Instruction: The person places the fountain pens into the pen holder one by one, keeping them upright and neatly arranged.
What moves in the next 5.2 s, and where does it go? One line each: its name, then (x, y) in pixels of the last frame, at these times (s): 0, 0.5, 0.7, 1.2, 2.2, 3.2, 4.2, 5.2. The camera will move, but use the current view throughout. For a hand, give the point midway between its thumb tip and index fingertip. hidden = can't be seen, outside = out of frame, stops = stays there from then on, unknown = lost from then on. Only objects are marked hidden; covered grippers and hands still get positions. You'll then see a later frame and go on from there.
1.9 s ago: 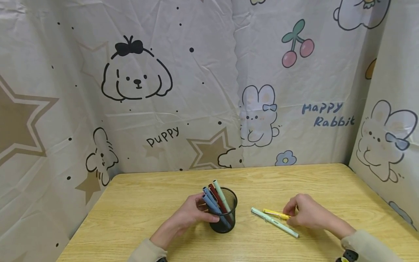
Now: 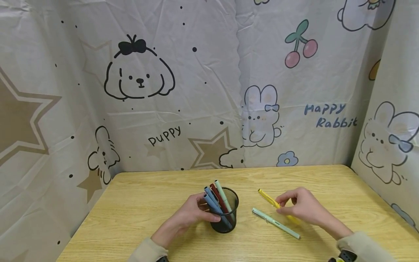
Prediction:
yellow fountain pen: (278, 207) (273, 202) (270, 199) (262, 194) (237, 180) (223, 204) stops
right hand: (273, 205) (268, 200) (266, 198) (259, 192) (234, 182) (226, 193) (262, 206) (269, 221)

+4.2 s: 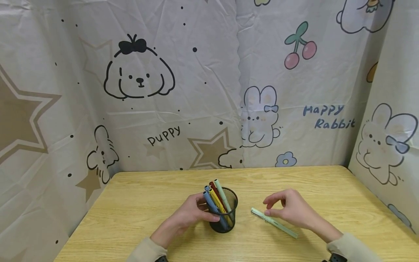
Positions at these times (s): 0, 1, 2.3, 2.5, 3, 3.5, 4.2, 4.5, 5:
mint green fountain pen: (274, 223) (274, 223) (277, 222) (277, 222) (277, 222) (275, 218) (273, 211) (271, 209) (263, 201)
right hand: (261, 206) (268, 221) (271, 223) (271, 222) (271, 222) (270, 217) (267, 209) (265, 207) (258, 199)

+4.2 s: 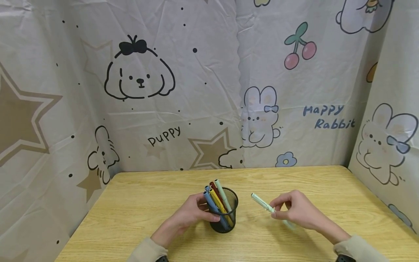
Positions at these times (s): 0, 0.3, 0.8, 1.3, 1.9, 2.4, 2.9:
mint green fountain pen: (273, 211) (271, 209) (263, 201) (252, 191) (241, 182) (232, 182) (229, 190)
right hand: (267, 209) (265, 207) (258, 199) (249, 191) (237, 182) (230, 182) (226, 189)

